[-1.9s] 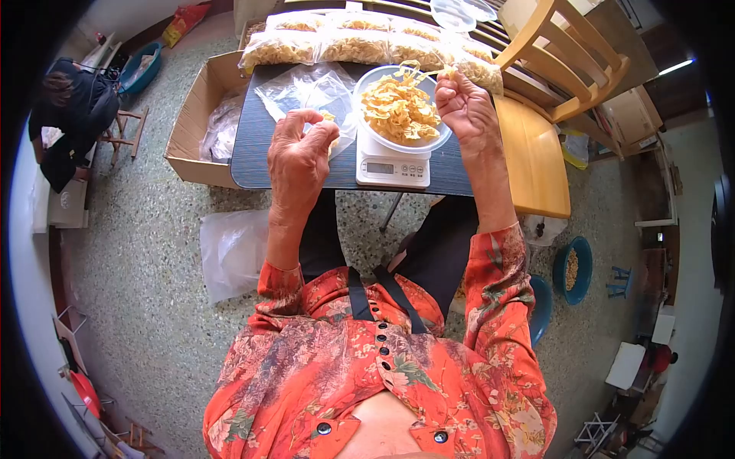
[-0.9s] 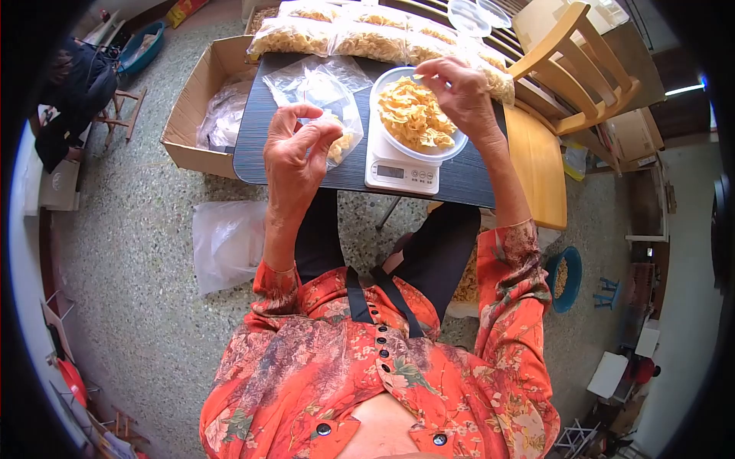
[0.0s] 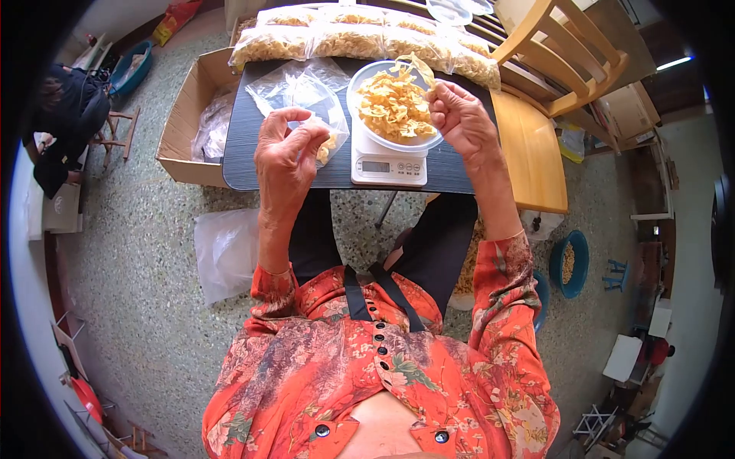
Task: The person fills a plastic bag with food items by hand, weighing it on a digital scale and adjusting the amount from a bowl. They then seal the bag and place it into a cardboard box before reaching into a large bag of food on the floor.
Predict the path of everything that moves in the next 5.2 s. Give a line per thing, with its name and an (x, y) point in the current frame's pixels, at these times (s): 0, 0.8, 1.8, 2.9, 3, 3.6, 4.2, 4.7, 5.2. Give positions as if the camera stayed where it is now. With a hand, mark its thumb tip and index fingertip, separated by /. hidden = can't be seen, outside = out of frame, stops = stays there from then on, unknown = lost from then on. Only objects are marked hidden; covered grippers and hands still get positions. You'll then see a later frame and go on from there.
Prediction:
clump of dried yellow food strips: hidden hidden hidden (417, 76) (417, 78) (429, 63) (436, 64) (434, 59) (328, 92)
right hand: (440, 85)/(431, 83) (414, 67)/(410, 61) (408, 82)/(404, 74) (432, 77)/(431, 71) (429, 79)/(428, 71) (445, 66)/(445, 56) (456, 56)/(449, 48) (467, 47)/(460, 43) (346, 74)/(346, 70)

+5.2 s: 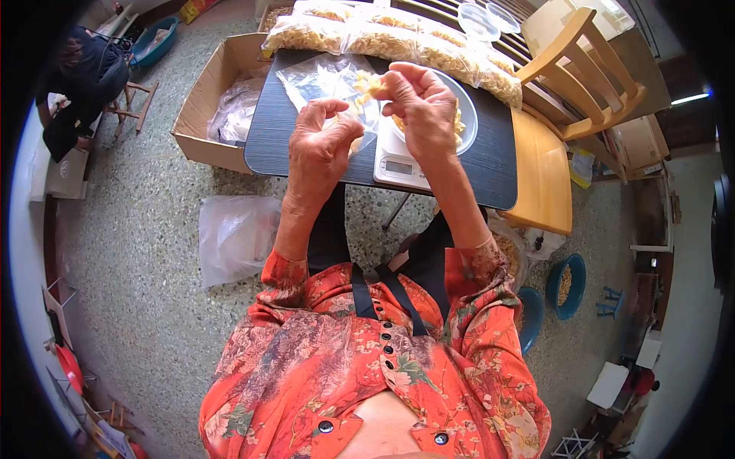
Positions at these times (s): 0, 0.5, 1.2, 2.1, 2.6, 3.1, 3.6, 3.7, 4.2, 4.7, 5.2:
clump of dried yellow food strips: (369, 87) (338, 105) hidden hidden hidden hidden hidden hidden hidden hidden hidden
long dried yellow food strip: hidden hidden hidden hidden hidden hidden (424, 77) (442, 70) (381, 73) hidden hidden
right hand: (389, 73)/(388, 69) (345, 98)/(347, 88) (428, 99)/(430, 90) (448, 81)/(447, 78) (422, 85)/(428, 79) (399, 96)/(402, 82) (426, 75)/(426, 72) (458, 66)/(454, 65) (404, 70)/(400, 64) (442, 100)/(441, 87) (436, 93)/(434, 91)

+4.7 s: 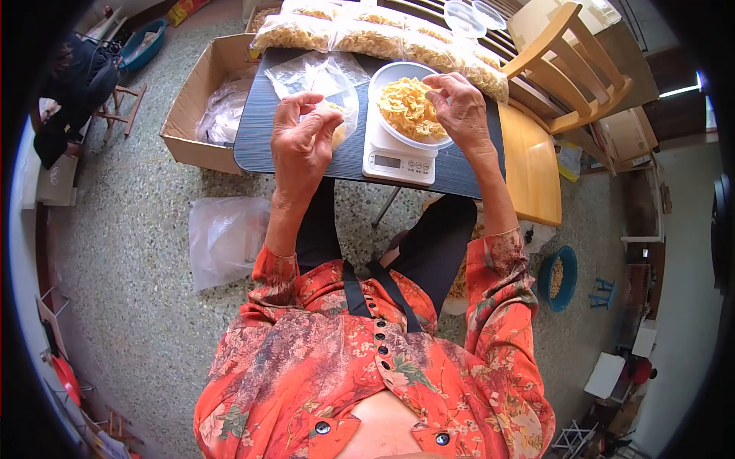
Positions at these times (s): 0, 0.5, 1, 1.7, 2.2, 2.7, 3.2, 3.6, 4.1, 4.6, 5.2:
small clear plastic bag: (334, 108) (337, 109) (346, 110) (321, 116) (341, 112) (349, 110) (352, 117) (353, 117) (350, 117) (345, 122) (329, 114)
clump of dried yellow food strips: hidden hidden hidden hidden hidden (442, 91) (436, 84) (453, 83) (394, 72) (352, 117) hidden
left hand: (338, 122)/(338, 112) (339, 123)/(340, 113) (346, 126)/(353, 116) (322, 115)/(320, 105) (344, 124)/(343, 114) (350, 124)/(353, 115) (353, 126)/(354, 117) (352, 129)/(355, 120) (357, 130)/(361, 120) (347, 130)/(350, 119) (316, 121)/(315, 110)
right hand: (429, 93)/(428, 81) (423, 87)/(421, 85) (445, 75)/(445, 70) (451, 87)/(454, 78) (432, 114)/(437, 98) (453, 96)/(455, 86) (447, 92)/(453, 83) (472, 79)/(475, 78) (409, 80)/(412, 82) (372, 120)/(351, 100) (347, 111)/(341, 104)

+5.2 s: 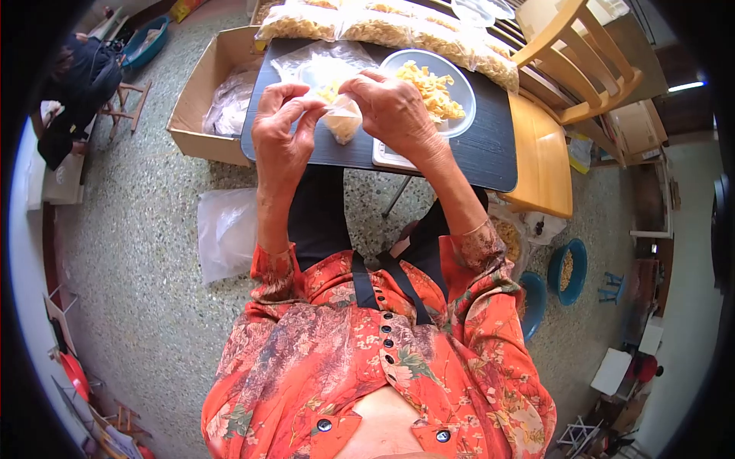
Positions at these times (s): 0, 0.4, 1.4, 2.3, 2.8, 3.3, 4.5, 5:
small clear plastic bag: (335, 103) (337, 101) (347, 106) (354, 106) (346, 108) (350, 105) (356, 98) (342, 113)
pinch of dried yellow food strips: hidden hidden (449, 83) (354, 96) hidden hidden hidden hidden
pinch of dried yellow food strips: hidden hidden hidden hidden hidden hidden (458, 94) (339, 97)
left hand: (322, 110)/(320, 99) (328, 110)/(328, 99) (341, 114)/(342, 105) (355, 120)/(359, 106) (342, 112)/(340, 103) (346, 114)/(345, 106) (359, 121)/(361, 109) (341, 117)/(345, 106)
right hand: (354, 99)/(348, 93) (422, 86)/(421, 76) (458, 84)/(460, 79) (367, 90)/(366, 85) (435, 70)/(436, 61) (413, 99)/(424, 80) (454, 70)/(449, 70) (341, 87)/(346, 83)

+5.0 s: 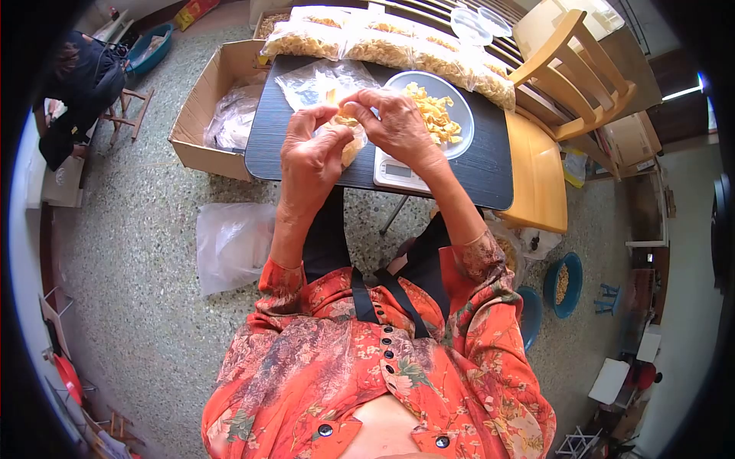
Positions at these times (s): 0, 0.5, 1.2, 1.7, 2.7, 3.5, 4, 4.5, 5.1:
small clear plastic bag: (348, 134) (336, 134) (335, 136) (334, 143) (339, 131) (342, 130) (352, 130) (343, 134) (340, 134)
clump of dried yellow food strips: hidden hidden hidden hidden hidden (441, 100) (449, 79) (341, 118) hidden
left hand: (347, 138)/(351, 127) (332, 150)/(334, 142) (325, 144)/(331, 135) (317, 139)/(319, 130) (325, 137)/(327, 130) (333, 139)/(335, 133) (349, 142)/(354, 132) (339, 139)/(344, 129) (323, 136)/(327, 128)
right hand: (347, 109)/(352, 104) (338, 168)/(327, 134) (339, 172)/(336, 144) (343, 134)/(347, 130) (427, 116)/(429, 113) (442, 103)/(443, 104) (452, 81)/(447, 84) (356, 119)/(360, 106) (383, 122)/(387, 108)

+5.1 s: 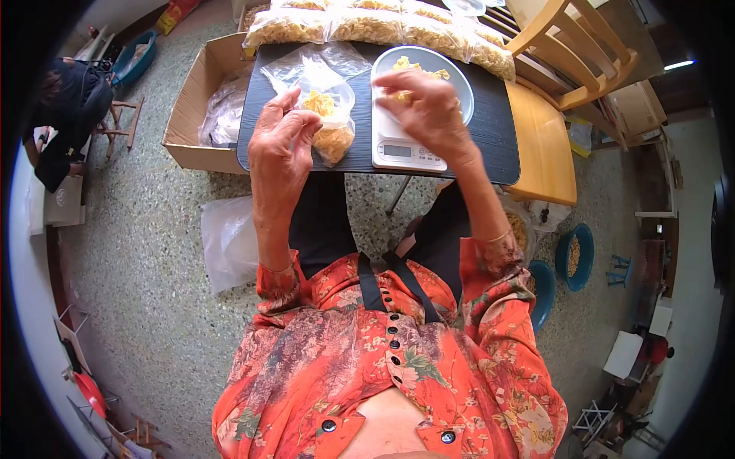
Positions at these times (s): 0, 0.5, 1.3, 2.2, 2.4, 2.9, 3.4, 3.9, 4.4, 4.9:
small clear plastic bag: (328, 119) (333, 120) (343, 120) (332, 121) (335, 121) (343, 119) (347, 120) (340, 123) (330, 119) (336, 121)
small dried yellow food piece: hidden hidden hidden hidden hidden hidden (458, 70) (340, 94) hidden hidden
left hand: (311, 124)/(314, 115) (324, 124)/(326, 114) (347, 124)/(351, 113) (322, 128)/(323, 117) (326, 128)/(330, 119) (334, 129)/(338, 118) (341, 129)/(346, 120) (335, 129)/(339, 119) (328, 131)/(331, 122) (326, 128)/(328, 121)
right hand: (373, 102)/(376, 87) (413, 102)/(415, 95) (365, 73)/(366, 70) (417, 105)/(415, 85) (426, 117)/(420, 98) (426, 108)/(424, 105) (460, 68)/(460, 63) (345, 88)/(345, 80) (323, 160)/(322, 130) (415, 85)/(414, 73)

